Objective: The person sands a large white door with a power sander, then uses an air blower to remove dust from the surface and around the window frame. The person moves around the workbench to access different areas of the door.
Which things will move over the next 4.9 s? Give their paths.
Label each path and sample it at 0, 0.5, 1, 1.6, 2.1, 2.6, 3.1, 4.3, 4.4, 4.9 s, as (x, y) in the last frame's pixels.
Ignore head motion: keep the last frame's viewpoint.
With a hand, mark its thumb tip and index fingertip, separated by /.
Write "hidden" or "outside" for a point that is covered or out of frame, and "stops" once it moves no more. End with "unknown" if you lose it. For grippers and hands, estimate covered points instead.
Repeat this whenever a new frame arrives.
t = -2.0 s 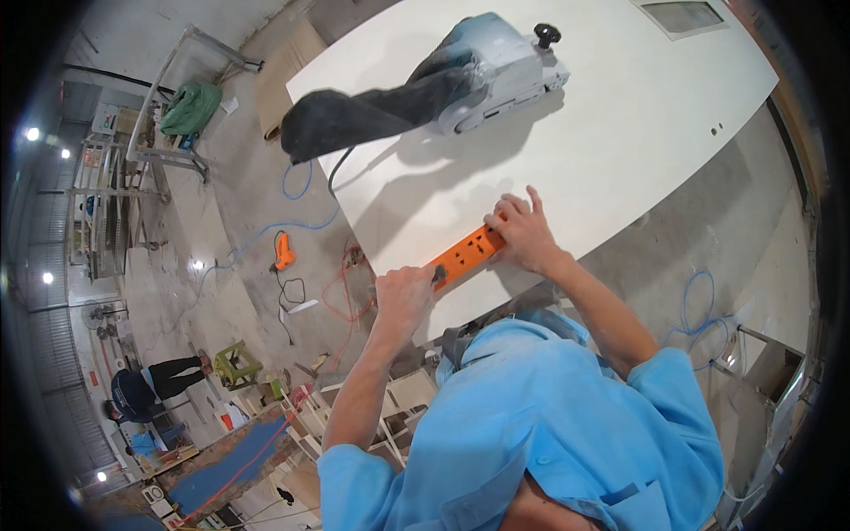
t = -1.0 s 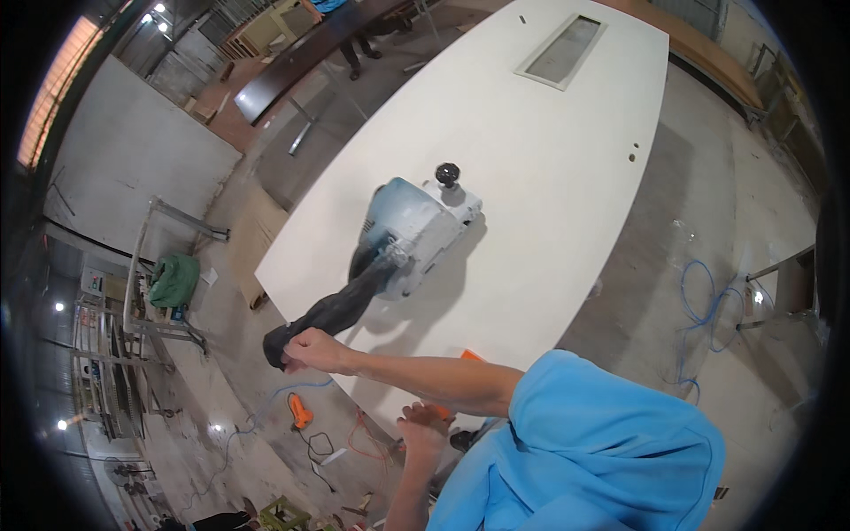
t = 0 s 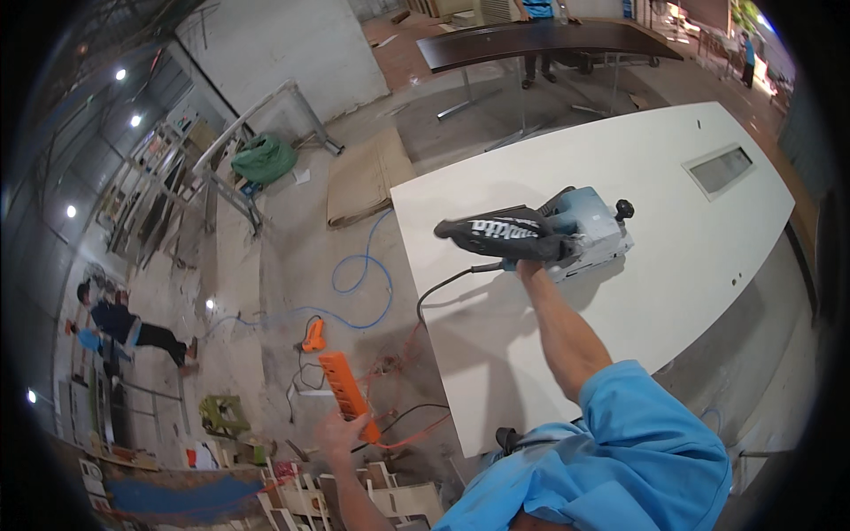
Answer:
Makita belt sander with black dust bag: (571, 234) (630, 340) (638, 349) (647, 360) (640, 357) (637, 356) (605, 359) (609, 382) (597, 387) (489, 441)
orange power strip: (348, 394) (411, 284) (519, 247) (508, 248) stops
left hand: (369, 415)/(349, 410) (405, 314)/(393, 302) (511, 236)/(501, 237) (407, 189)/(397, 180) (420, 266)/(410, 246) (423, 246)/(416, 234) (604, 300)/(599, 289) (614, 311)/(597, 317) (599, 318)/(582, 325) (451, 381)/(435, 391)
right hand: (528, 217)/(525, 221) (642, 374)/(635, 386) (637, 388)/(638, 389) (625, 366)/(631, 368) (635, 380)/(640, 374) (627, 386)/(632, 374) (621, 408)/(626, 381) (630, 423)/(640, 406) (617, 431)/(631, 413) (512, 480)/(521, 454)

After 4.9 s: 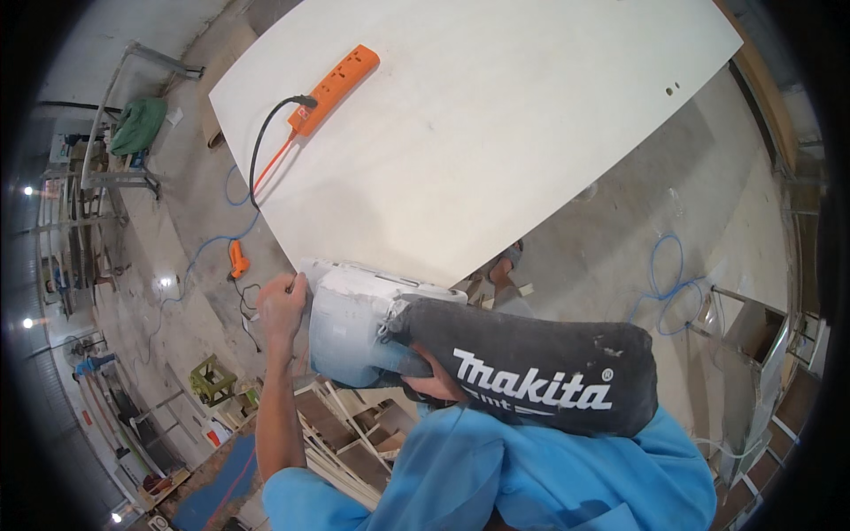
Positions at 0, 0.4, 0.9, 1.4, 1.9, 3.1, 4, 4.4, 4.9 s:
Makita belt sander with black dust bag: (369, 332) (493, 180) (586, 185) (387, 300) (380, 346) (456, 246) (529, 152) (644, 76) (676, 76)
left hand: (303, 273)/(295, 289) (449, 88)/(425, 103) (568, 94)/(543, 92) (341, 216)/(326, 229) (321, 278)/(307, 295) (425, 137)/(405, 154) (399, 247)/(402, 244) (603, 209)/(592, 200) (602, 201)/(614, 210)
right hand: (418, 372)/(416, 338) (528, 228)/(536, 202) (610, 240)/(608, 230) (416, 367)/(439, 322) (413, 404)/(418, 366) (486, 333)/(493, 286) (576, 209)/(570, 169) (673, 109)/(670, 98) (689, 100)/(687, 89)

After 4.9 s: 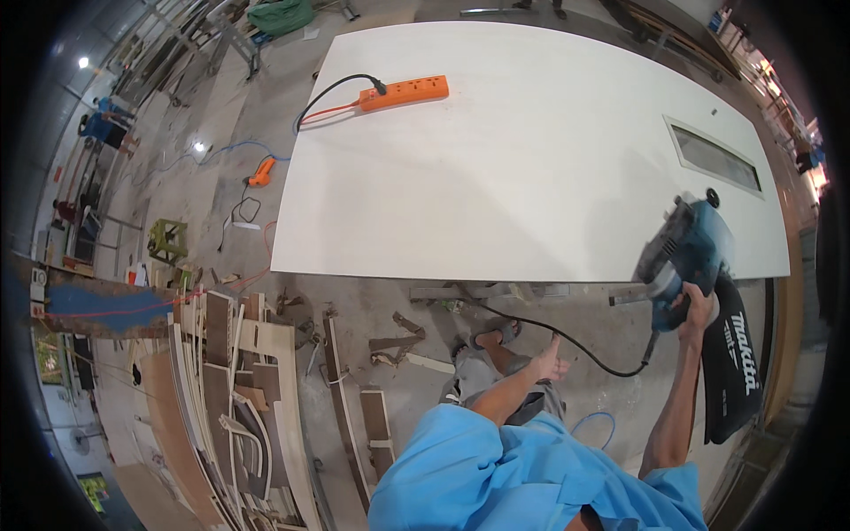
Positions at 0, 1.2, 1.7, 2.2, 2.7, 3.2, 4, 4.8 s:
Makita belt sander with black dust bag: (691, 255) (470, 170) (593, 175) (630, 160) (507, 91) (350, 185) (535, 160) (677, 231)
orange power strip: (404, 93) (404, 93) (410, 104) (370, 143) (259, 248) (227, 263) (293, 214) (308, 190)
left hand: (557, 332)/(564, 350) (343, 75)/(322, 53) (392, 123)/(401, 90) (359, 152)/(360, 134) (262, 275)/(246, 249) (239, 290)/(212, 267) (294, 247)/(272, 212) (311, 220)/(293, 188)
right hand: (688, 282)/(694, 273) (495, 228)/(501, 199) (590, 223)/(598, 214) (629, 189)/(635, 182) (505, 130)/(519, 117) (378, 236)/(382, 201) (548, 218)/(564, 200) (667, 255)/(677, 252)

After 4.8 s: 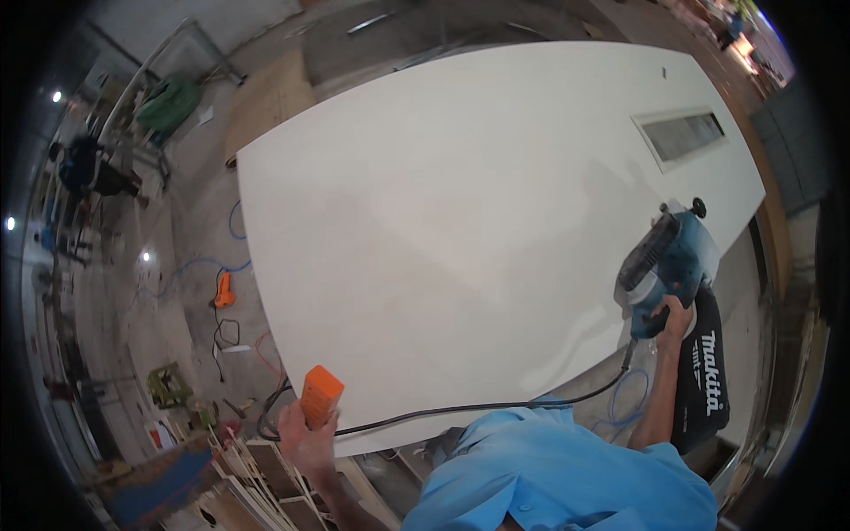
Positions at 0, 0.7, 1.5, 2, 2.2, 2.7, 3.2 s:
Makita belt sander with black dust bag: (671, 265) (518, 108) (258, 135) (239, 200) (255, 255) (342, 383) (312, 345)
orange power strip: (317, 400) (326, 445) (321, 445) (315, 457) (312, 471) (319, 481) (334, 461)
left hand: (337, 423)/(303, 405) (349, 459)/(309, 454) (340, 452)/(306, 454) (338, 466)/(304, 472) (337, 476)/(305, 483) (341, 488)/(311, 496) (355, 471)/(318, 473)
right hand: (666, 296)/(673, 284) (530, 132)/(531, 122) (278, 143)/(277, 135) (275, 200)/(264, 189) (303, 253)/(280, 225) (394, 355)/(363, 343) (358, 314)/(333, 301)

